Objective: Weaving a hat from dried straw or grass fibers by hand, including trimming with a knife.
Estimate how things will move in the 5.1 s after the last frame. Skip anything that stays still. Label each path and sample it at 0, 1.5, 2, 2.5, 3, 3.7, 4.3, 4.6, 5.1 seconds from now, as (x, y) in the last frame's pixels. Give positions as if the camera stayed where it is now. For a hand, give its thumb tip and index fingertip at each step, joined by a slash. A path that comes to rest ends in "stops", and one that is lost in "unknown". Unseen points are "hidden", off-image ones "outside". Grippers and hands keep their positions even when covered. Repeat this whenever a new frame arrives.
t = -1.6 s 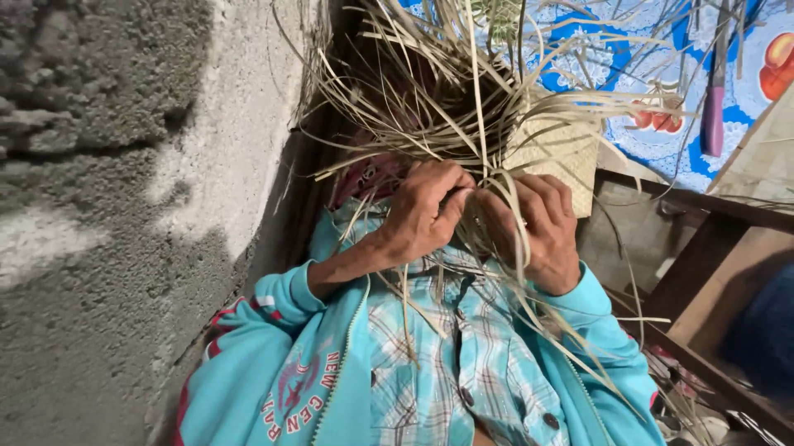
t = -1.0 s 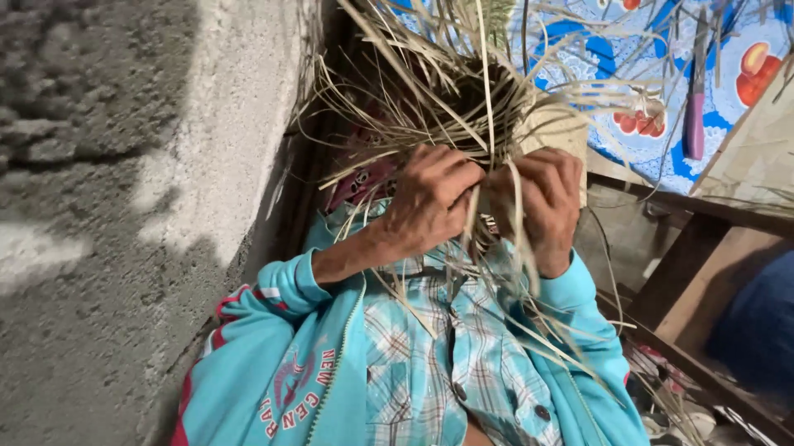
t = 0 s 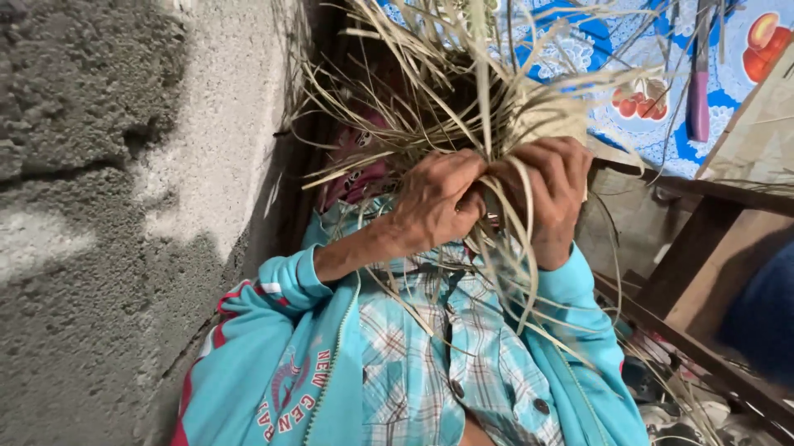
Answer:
partly woven straw hat: (515, 124) (521, 124) (518, 129) (520, 128) (515, 122) (521, 128) (525, 143) (520, 149) (518, 143)
left hand: (477, 189)/(485, 179) (481, 189)/(491, 181) (478, 177)/(485, 175) (488, 178)/(490, 180) (485, 182)/(481, 179) (484, 166)/(480, 174) (491, 173)/(490, 167) (491, 178)/(486, 177) (487, 155)/(486, 180)
right hand: (485, 167)/(495, 164) (493, 177)/(501, 177) (499, 199)/(502, 192) (499, 181)/(498, 173) (508, 164)/(506, 159) (506, 184)/(502, 173) (496, 227)/(483, 217) (496, 285)/(474, 295) (518, 311)/(514, 274)

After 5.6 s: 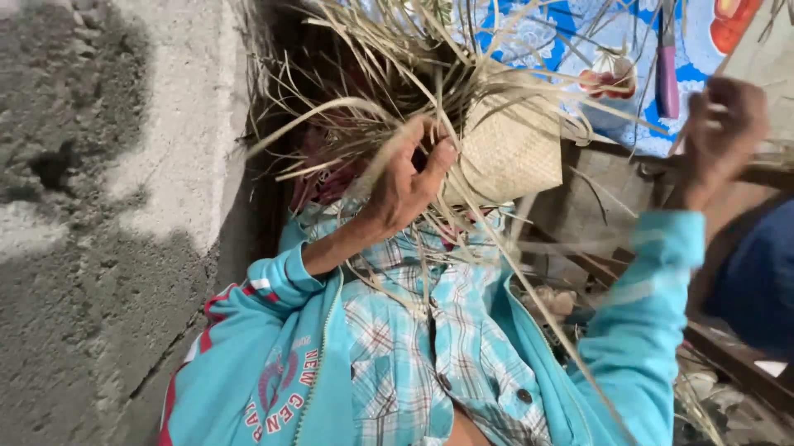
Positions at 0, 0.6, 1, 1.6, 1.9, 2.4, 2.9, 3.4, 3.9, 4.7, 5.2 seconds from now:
partly woven straw hat: (490, 136) (496, 133) (494, 135) (497, 139) (496, 140) (504, 136) (500, 126) (499, 121) (500, 113) (495, 125) (505, 143)
purple-handled knife: (666, 52) (695, 52) (656, 100) (564, 214) (566, 204) (579, 185) (582, 158) (554, 139) (498, 151) (494, 173) (574, 182)
left hand: (448, 147)/(448, 145) (442, 178)/(463, 151) (446, 170)/(464, 161) (468, 172)/(468, 163) (467, 168)/(460, 168) (467, 170)/(469, 167) (465, 167)/(464, 168) (470, 166)/(469, 161) (466, 174)/(467, 173) (455, 181)/(459, 177) (448, 162)/(448, 158)
right hand: (691, 99)/(715, 88) (694, 105)/(700, 96) (745, 226)/(726, 226) (607, 241)/(605, 213) (612, 225)/(606, 200) (621, 210)/(617, 181) (612, 187)/(613, 163) (581, 149)/(582, 145) (509, 149)/(544, 160) (516, 172)/(556, 186) (610, 187)/(632, 201)

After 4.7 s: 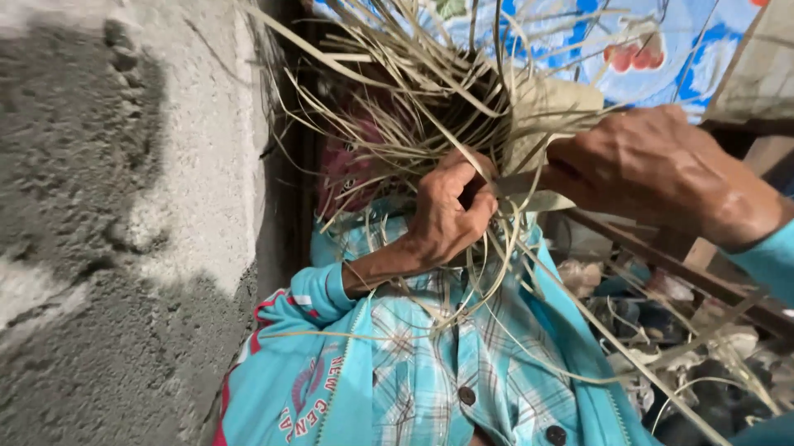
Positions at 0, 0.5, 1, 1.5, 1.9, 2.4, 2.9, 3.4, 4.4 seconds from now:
partly woven straw hat: (521, 130) (534, 148) (563, 154) (555, 158) (564, 141) (556, 147) (538, 143) (528, 133) (542, 135)
purple-handled knife: (527, 182) (620, 176) (772, 54) (750, 33) outside stops
left hand: (485, 195)/(489, 189) (475, 176)/(474, 173) (521, 239)/(503, 183) (509, 189)/(508, 181) (502, 189)/(505, 186) (515, 179)/(515, 161) (479, 182)/(470, 182) (470, 180)/(471, 185) (486, 183)/(489, 182)
right hand: (550, 171)/(599, 179) (662, 171)/(690, 183) (782, 67)/(766, 82) (743, 9)/outside (520, 208)/(535, 174) (457, 280)/(446, 265) (458, 285)/(435, 265) (521, 187)/(518, 161) (509, 215)/(509, 204)

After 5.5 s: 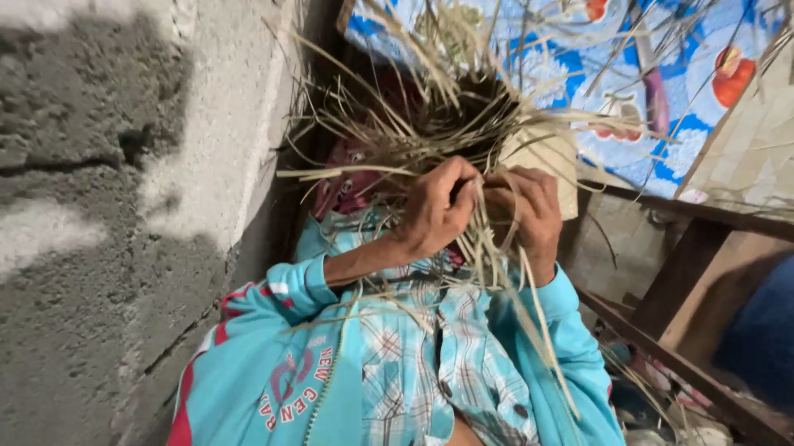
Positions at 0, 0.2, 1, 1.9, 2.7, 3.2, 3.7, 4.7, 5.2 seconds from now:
left hand: (469, 180)/(479, 185) (484, 189)/(489, 186) (488, 181)/(493, 186) (496, 184)/(494, 181) (495, 181)/(495, 185) (497, 177)/(487, 189) (486, 185)/(474, 202) (484, 175)/(495, 157) (467, 186)/(483, 159)
right hand: (479, 198)/(483, 192) (491, 178)/(497, 180) (496, 186)/(500, 184) (511, 170)/(514, 170) (499, 167)/(507, 188) (546, 232)/(520, 238) (523, 209)/(513, 197) (496, 158)/(495, 151) (478, 160)/(482, 156)

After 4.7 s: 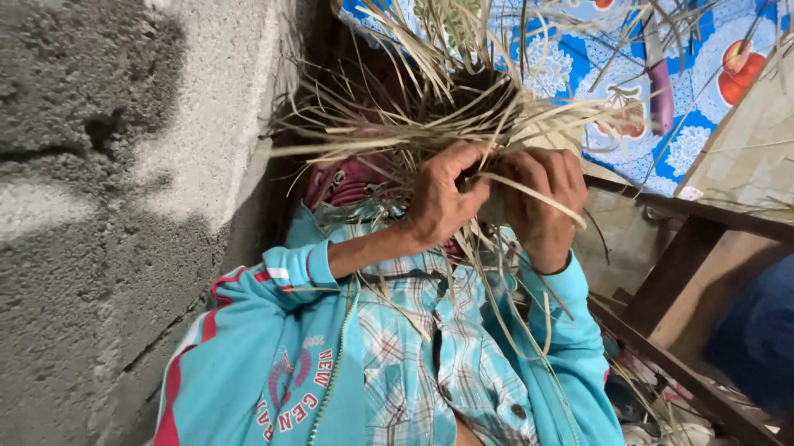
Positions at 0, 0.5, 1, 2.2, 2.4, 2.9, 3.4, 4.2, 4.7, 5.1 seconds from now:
partly woven straw hat: (511, 134) (508, 132) (502, 125) (512, 129) (514, 129) (517, 127) (516, 131) (523, 151) (536, 146) (530, 157)
left hand: (489, 173)/(502, 154) (469, 182)/(486, 154) (493, 138)/(503, 98) (455, 151)/(473, 163) (473, 156)/(474, 173) (473, 175)/(476, 143) (488, 162)/(478, 156) (475, 165)/(503, 155) (525, 165)/(510, 147) (522, 171)/(508, 167)
right hand: (504, 156)/(503, 149) (483, 156)/(487, 153) (501, 180)/(501, 164) (490, 186)/(490, 155) (491, 176)/(500, 172) (496, 172)/(496, 150) (497, 178)/(495, 175) (442, 264)/(437, 253) (512, 196)/(509, 181) (497, 199)/(498, 189)

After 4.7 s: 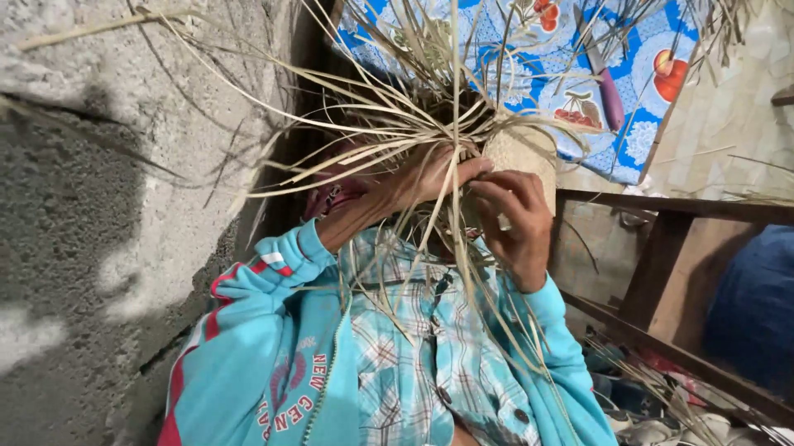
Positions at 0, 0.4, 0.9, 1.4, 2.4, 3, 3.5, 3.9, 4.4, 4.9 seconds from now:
partly woven straw hat: (496, 151) (493, 161) (498, 168) (495, 180) (496, 190) (496, 190) (520, 184) (472, 156) (459, 176) (458, 171)
left hand: (490, 169)/(478, 157) (488, 175)/(478, 175) (478, 187)/(474, 191) (470, 201)/(455, 216) (461, 215)/(455, 198) (446, 214)/(430, 197) (488, 199)/(487, 196) (485, 164)/(487, 166) (430, 167)/(437, 180) (420, 190)/(427, 193)
right hand: (479, 197)/(473, 183) (467, 202)/(466, 192) (491, 221)/(497, 218) (491, 224)/(490, 221) (478, 229)/(479, 227) (499, 219)/(511, 208) (524, 229)/(563, 209) (494, 195)/(511, 180) (478, 216)/(503, 196) (454, 212)/(455, 192)

